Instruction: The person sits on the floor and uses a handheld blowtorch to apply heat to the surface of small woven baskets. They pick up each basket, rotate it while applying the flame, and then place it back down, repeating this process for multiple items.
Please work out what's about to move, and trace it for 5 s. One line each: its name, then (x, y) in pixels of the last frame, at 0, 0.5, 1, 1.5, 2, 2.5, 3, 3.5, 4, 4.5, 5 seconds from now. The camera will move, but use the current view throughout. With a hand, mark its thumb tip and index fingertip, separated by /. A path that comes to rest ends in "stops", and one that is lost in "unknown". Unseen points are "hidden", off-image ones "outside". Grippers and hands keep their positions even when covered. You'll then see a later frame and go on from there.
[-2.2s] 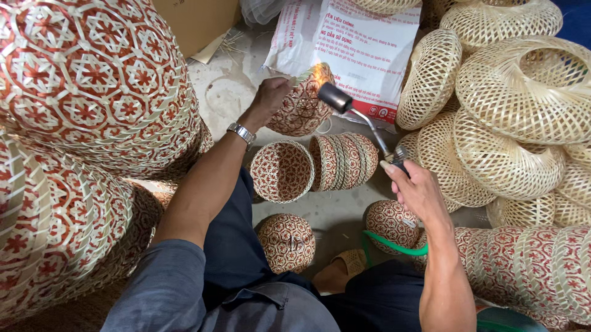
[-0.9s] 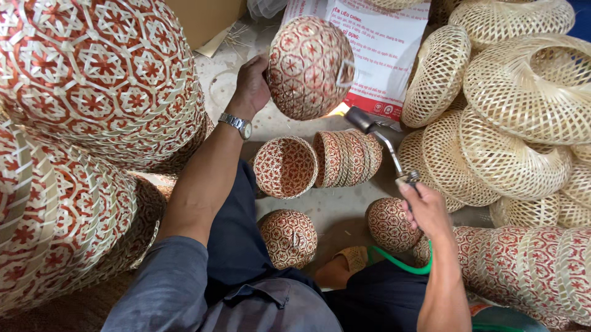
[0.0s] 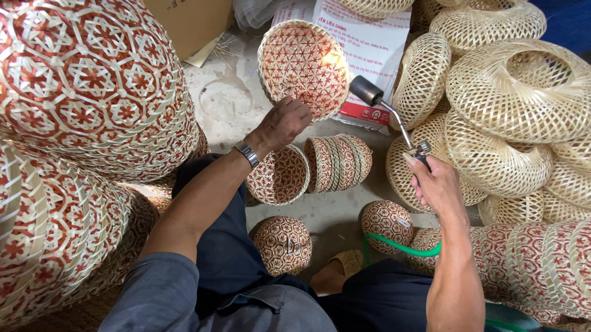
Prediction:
gas blowtorch with green hose: (400, 125) (380, 95) (411, 104) (408, 109) (361, 141) (350, 142) (368, 139) (337, 132) (375, 138) (373, 122) (385, 150)
small red-patterned woven basket: (303, 71) (325, 93) (344, 108) (342, 162) (341, 116) (329, 81) (317, 58) (323, 58) (307, 52) (322, 72) (316, 68)
left hand: (306, 117)/(305, 120) (315, 142)/(309, 144) (335, 167)/(340, 160) (327, 133)/(323, 101) (302, 118)/(304, 116) (292, 104)/(291, 95) (285, 99)/(274, 77) (290, 97)/(280, 77) (283, 93)/(270, 78) (290, 103)/(282, 87) (281, 93)/(276, 86)
right hand: (408, 159)/(410, 173) (387, 132)/(390, 141) (375, 143)/(385, 153) (386, 157)/(397, 162) (372, 175)/(376, 176) (362, 179)/(369, 177) (372, 181)/(379, 179) (349, 169)/(357, 169) (374, 184)/(378, 183) (371, 160)/(379, 163) (389, 191)/(390, 191)

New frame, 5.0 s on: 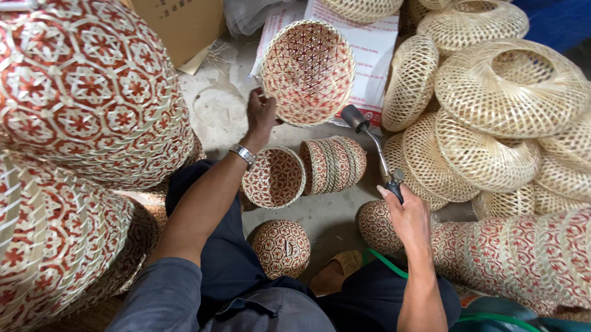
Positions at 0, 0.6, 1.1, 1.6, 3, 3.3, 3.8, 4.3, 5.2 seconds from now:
gas blowtorch with green hose: (379, 149) (387, 149) (373, 141) (382, 169) (464, 173) (473, 192) (485, 200) (495, 203) (486, 199)
small red-patterned woven basket: (307, 73) (303, 100) (300, 119) (298, 109) (341, 139) (379, 176) (412, 200) (389, 212) (379, 217)
left hand: (274, 99)/(270, 92) (265, 92)/(263, 94) (275, 95)/(271, 87) (279, 81)/(286, 73) (309, 154)/(304, 129) (338, 186)/(347, 156) (375, 193)/(402, 184) (359, 226)/(379, 213) (383, 235)/(381, 231)
right hand: (384, 189)/(385, 189) (392, 194)/(390, 200) (386, 183)/(387, 192) (401, 205)/(399, 214) (454, 207)/(447, 206) (461, 219)/(453, 216) (473, 233)/(465, 224) (481, 235)/(474, 226) (471, 232)/(467, 224)

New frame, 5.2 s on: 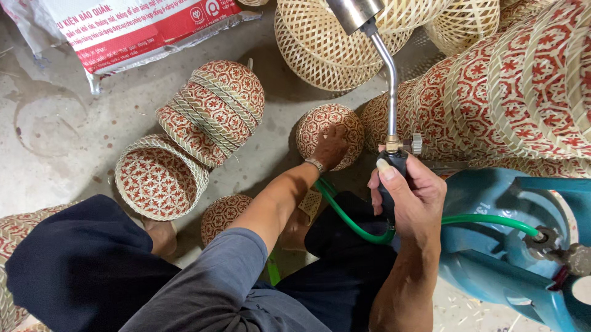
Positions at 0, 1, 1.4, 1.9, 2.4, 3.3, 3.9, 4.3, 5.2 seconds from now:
gas blowtorch with green hose: (392, 97) (371, 82) (301, 83) (272, 91) (262, 98) (341, 79) (195, 162) (196, 150) (224, 145)
small red-patterned woven basket: (330, 136) (326, 149) stops
small red-patterned woven basket: (231, 222) (231, 222) (231, 222) (231, 222) (240, 222) (181, 142) (48, 79) (46, 62) (9, 44)
left hand: (345, 151)/(342, 147) (283, 156)/(276, 138) (189, 169)/(174, 167) (209, 179)/(198, 170) (258, 231)/(257, 215) (160, 145)/(158, 137) outside outside/(11, 105) outside/(9, 84)
right hand: (384, 165)/(380, 149) (367, 154)/(363, 143) (310, 155)/(308, 157) (288, 151)/(289, 154) (281, 152)/(285, 160) (340, 147)/(340, 153) (237, 217)/(244, 209) (240, 211)/(243, 207) (266, 197)/(263, 189)

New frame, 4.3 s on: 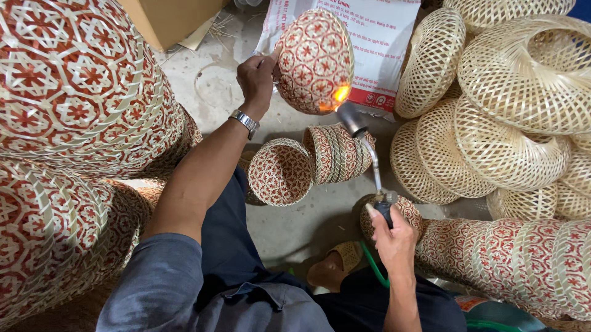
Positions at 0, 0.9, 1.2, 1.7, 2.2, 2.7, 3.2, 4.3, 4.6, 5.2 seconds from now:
gas blowtorch with green hose: (374, 161) (380, 170) (389, 173) (402, 170) (395, 169) (377, 170) (391, 139) (360, 170) (386, 125) (352, 164)
small red-patterned woven basket: (314, 63) (299, 41) (301, 75) (303, 124) (305, 108) (300, 93) (307, 106) (308, 90) (308, 96) (307, 99)
left hand: (272, 56)/(273, 65) (263, 53)/(276, 55) (273, 71)/(280, 64) (288, 75)/(285, 81) (287, 65)/(284, 68) (269, 56)/(263, 71) (280, 74)/(276, 84) (276, 59)/(276, 67) (276, 64)/(278, 72) (277, 62)/(281, 70)
right hand: (373, 214)/(371, 213) (386, 217)/(379, 212) (401, 220)/(392, 215) (418, 212)/(408, 207) (415, 215)/(408, 218) (402, 217)/(396, 219) (394, 186)/(393, 191) (386, 209)/(381, 215) (391, 179)/(387, 182) (372, 200)/(367, 200)

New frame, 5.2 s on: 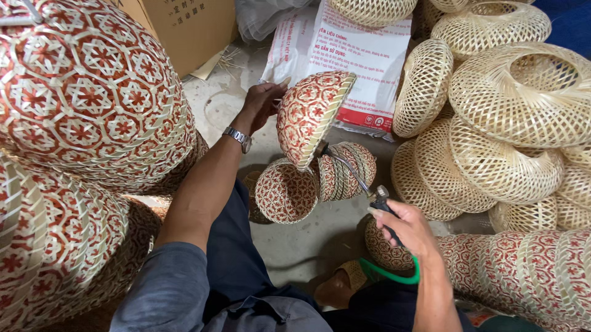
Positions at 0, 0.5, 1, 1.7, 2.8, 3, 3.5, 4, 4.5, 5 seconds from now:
gas blowtorch with green hose: (356, 177) (377, 170) (419, 149) (431, 135) (376, 161) (377, 155) (360, 172) (371, 172) (397, 172) (405, 177)
small red-patterned woven basket: (312, 117) (301, 99) (328, 106) (369, 156) (315, 112) (318, 112) (317, 98) (307, 85) (315, 82) (314, 100)
left hand: (284, 84)/(287, 91) (280, 74)/(271, 86) (318, 111)/(310, 107) (341, 143)/(347, 109) (303, 103)/(306, 102) (301, 102)/(306, 103) (285, 91)/(289, 87) (265, 85)/(276, 79) (267, 79)/(280, 69) (273, 74)/(283, 74)
right hand: (376, 211)/(371, 211) (385, 216)/(383, 219) (391, 192)/(394, 194) (407, 183)/(412, 185) (381, 204)/(386, 207) (381, 200)/(389, 205) (370, 213)/(375, 213) (380, 215)/(379, 224) (401, 213)/(398, 223) (418, 218)/(412, 228)

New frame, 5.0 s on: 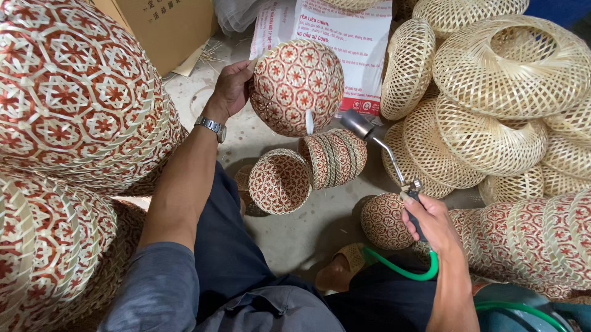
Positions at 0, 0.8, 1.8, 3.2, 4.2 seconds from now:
gas blowtorch with green hose: (392, 159) (389, 140) (370, 158) (390, 162) (425, 164)
small red-patterned woven basket: (296, 88) (291, 106) (284, 97) (381, 177) (388, 211)
left hand: (252, 64)/(263, 63) (270, 76)/(276, 83) (254, 74)/(261, 77) (345, 163)/(354, 164) (365, 189)/(371, 196)
right hand: (406, 198)/(402, 208) (405, 179)/(405, 194) (383, 192)/(383, 204) (393, 210)/(394, 210) (428, 214)/(430, 207)

